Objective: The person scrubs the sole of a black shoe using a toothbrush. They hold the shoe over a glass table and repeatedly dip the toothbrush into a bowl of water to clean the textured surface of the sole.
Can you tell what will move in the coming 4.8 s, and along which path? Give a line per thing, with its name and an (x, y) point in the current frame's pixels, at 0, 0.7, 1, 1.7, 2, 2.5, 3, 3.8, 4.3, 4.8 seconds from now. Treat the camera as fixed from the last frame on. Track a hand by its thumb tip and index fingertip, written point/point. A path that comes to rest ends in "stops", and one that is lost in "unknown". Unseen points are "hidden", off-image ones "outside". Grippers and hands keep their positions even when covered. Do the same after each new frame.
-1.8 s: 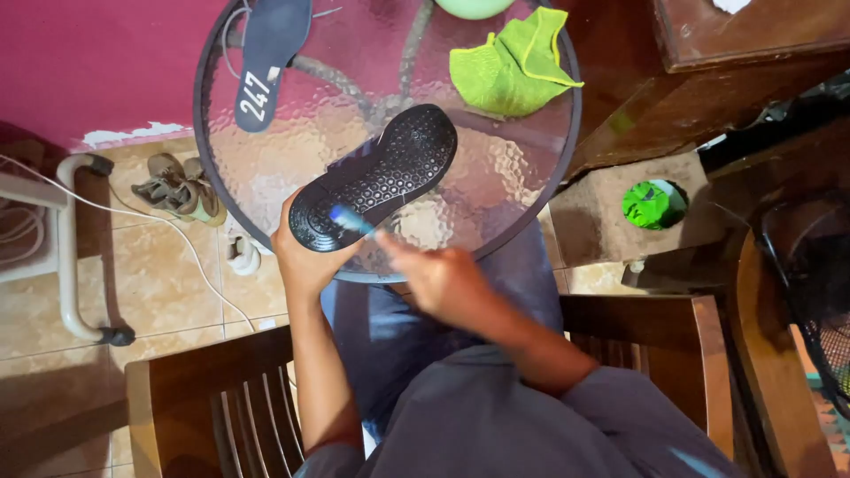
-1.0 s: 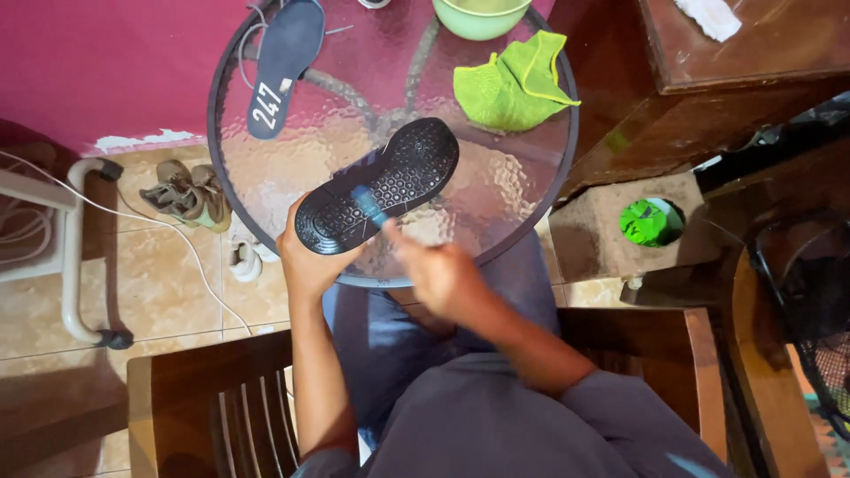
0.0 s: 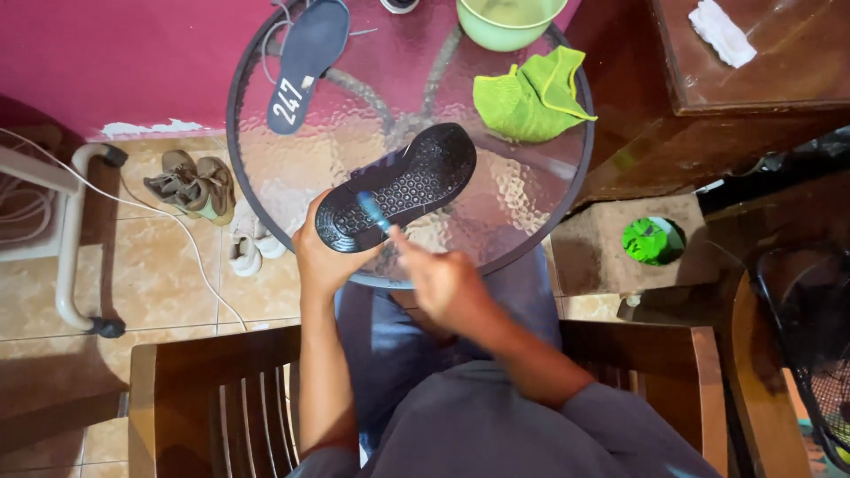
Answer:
blue toothbrush: (386, 227) (401, 216) (449, 143) (424, 115) (432, 111) (431, 124) (414, 152) (429, 98) (417, 135) (420, 132)
left hand: (379, 241)/(335, 188) (382, 244)/(335, 191) (380, 246)/(331, 187) (372, 232)/(321, 175) (374, 231)/(324, 177) (379, 232)/(325, 176) (378, 231)/(329, 176) stops
right hand: (410, 267)/(392, 248) (432, 251)/(412, 227) (475, 161)/(469, 146) (438, 115)/(454, 108) (443, 112)/(465, 100) (437, 122)/(445, 115) (420, 141)/(435, 119) (429, 93)/(438, 53) (413, 129)/(415, 81) (415, 127)/(411, 77)

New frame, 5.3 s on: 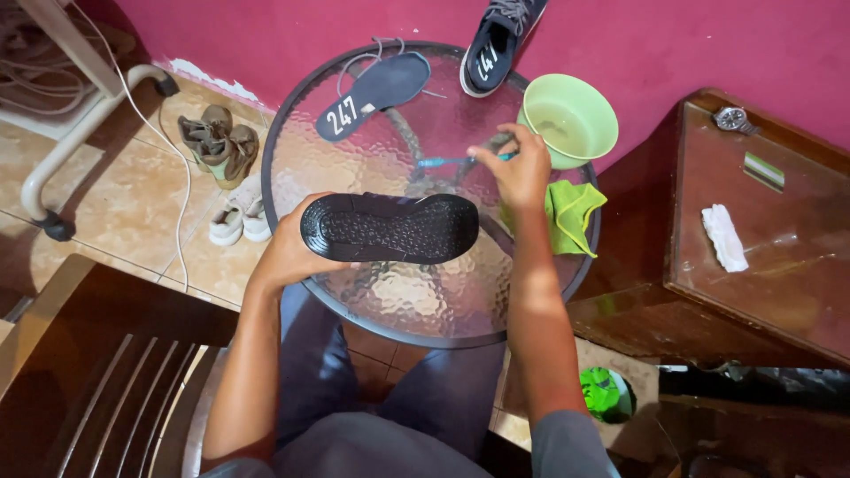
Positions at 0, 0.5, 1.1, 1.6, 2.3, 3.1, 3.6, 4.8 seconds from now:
blue toothbrush: (465, 161) (459, 166) (447, 182) (397, 216) (376, 221) (394, 210) (425, 162) (379, 202)
right hand: (468, 154)/(497, 130) (464, 157)/(482, 132) (447, 175)/(465, 139) (399, 209)/(410, 172) (379, 215)/(389, 183) (398, 198)/(410, 185) (434, 152)/(443, 147) (385, 200)/(402, 183)

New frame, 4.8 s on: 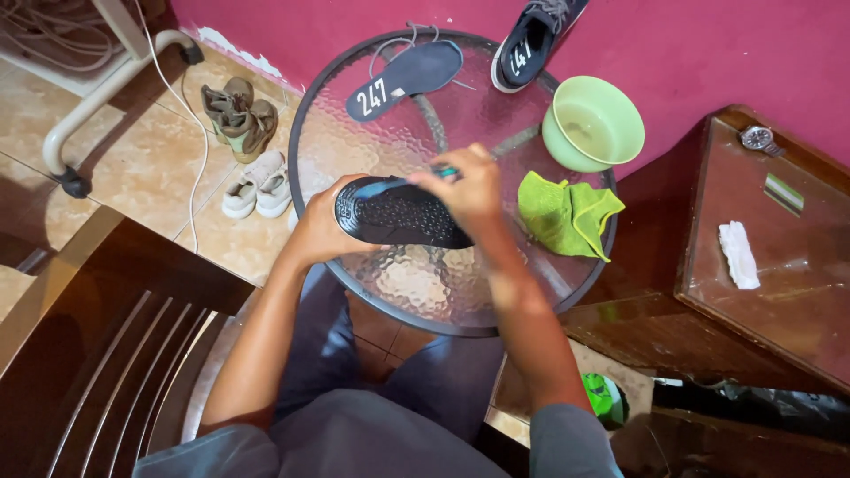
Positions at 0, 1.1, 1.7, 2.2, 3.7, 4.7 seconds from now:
blue toothbrush: (405, 182) (383, 203) (393, 193) (411, 181) (418, 182) (429, 187)
right hand: (411, 180)/(429, 165) (388, 199)/(408, 183) (397, 190)/(420, 182) (418, 177)/(444, 173) (425, 181)/(440, 172) (433, 183)/(452, 173)

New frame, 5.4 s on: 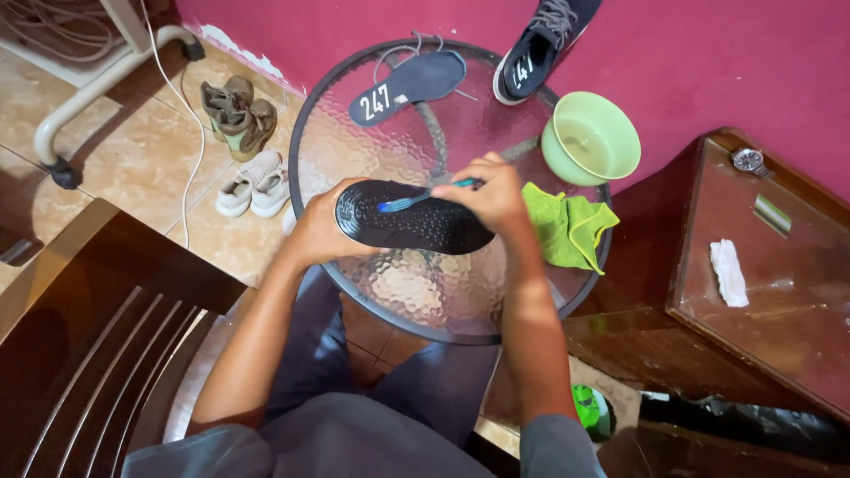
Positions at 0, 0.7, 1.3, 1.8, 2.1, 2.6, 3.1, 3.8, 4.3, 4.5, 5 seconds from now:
blue toothbrush: (426, 195) (425, 189) (389, 204) (422, 199) (429, 204) (399, 211) (434, 207) (432, 211) (434, 211) (440, 208) (410, 229)
right hand: (435, 193)/(452, 183) (432, 189)/(449, 183) (396, 202)/(416, 195) (426, 194)/(447, 188) (434, 199)/(455, 191) (404, 207)/(425, 197) (438, 204)/(458, 192) (434, 209)/(454, 199) (437, 207)/(455, 195) (443, 207)/(462, 194) (413, 223)/(432, 211)

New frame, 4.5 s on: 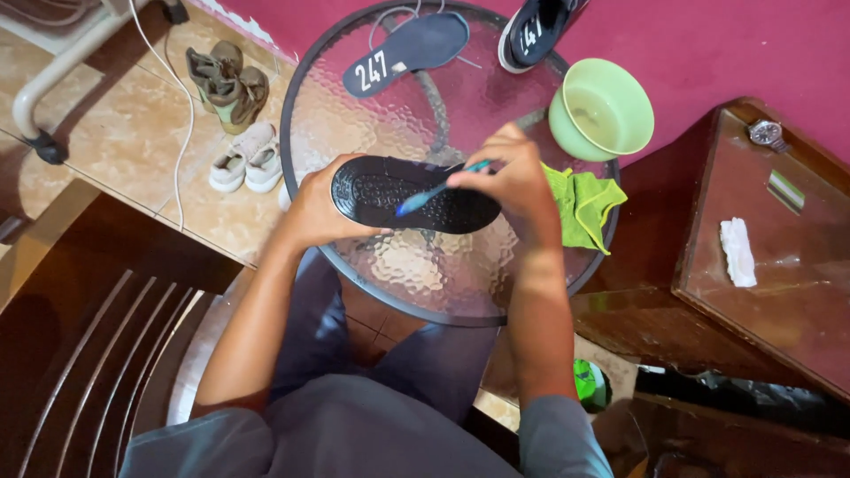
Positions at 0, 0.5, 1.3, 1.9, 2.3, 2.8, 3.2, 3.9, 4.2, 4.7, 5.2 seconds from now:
blue toothbrush: (441, 187) (409, 209) (434, 199) (455, 210) (446, 200) (469, 174) (470, 165) (459, 162) (439, 175) (457, 159) (428, 172)
right hand: (445, 187)/(465, 173) (413, 204)/(433, 190) (445, 194)/(463, 182) (458, 209)/(471, 194) (449, 197)/(465, 186) (473, 174)/(491, 164) (469, 165)/(492, 157) (467, 160)/(483, 152) (446, 175)/(463, 162) (463, 158)/(484, 151) (436, 171)/(456, 160)

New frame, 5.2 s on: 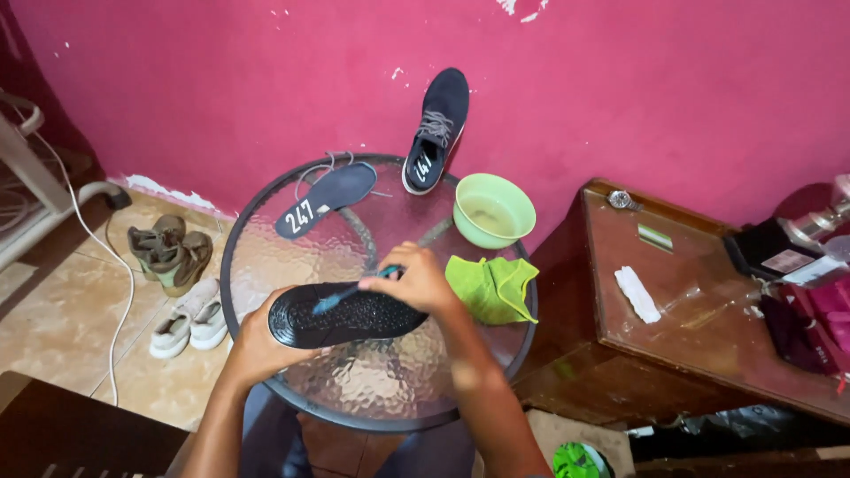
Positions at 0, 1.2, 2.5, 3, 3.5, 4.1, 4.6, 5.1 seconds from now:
blue toothbrush: (356, 288) (354, 299) (375, 282) (375, 283) (368, 298) (393, 283) (382, 292) (400, 285)
right hand: (362, 286)/(377, 273) (359, 295)/(374, 282) (382, 278)/(394, 267) (381, 283)/(394, 268) (373, 295)/(387, 280) (395, 281)/(409, 268) (388, 291)/(400, 275) (402, 283)/(414, 272)

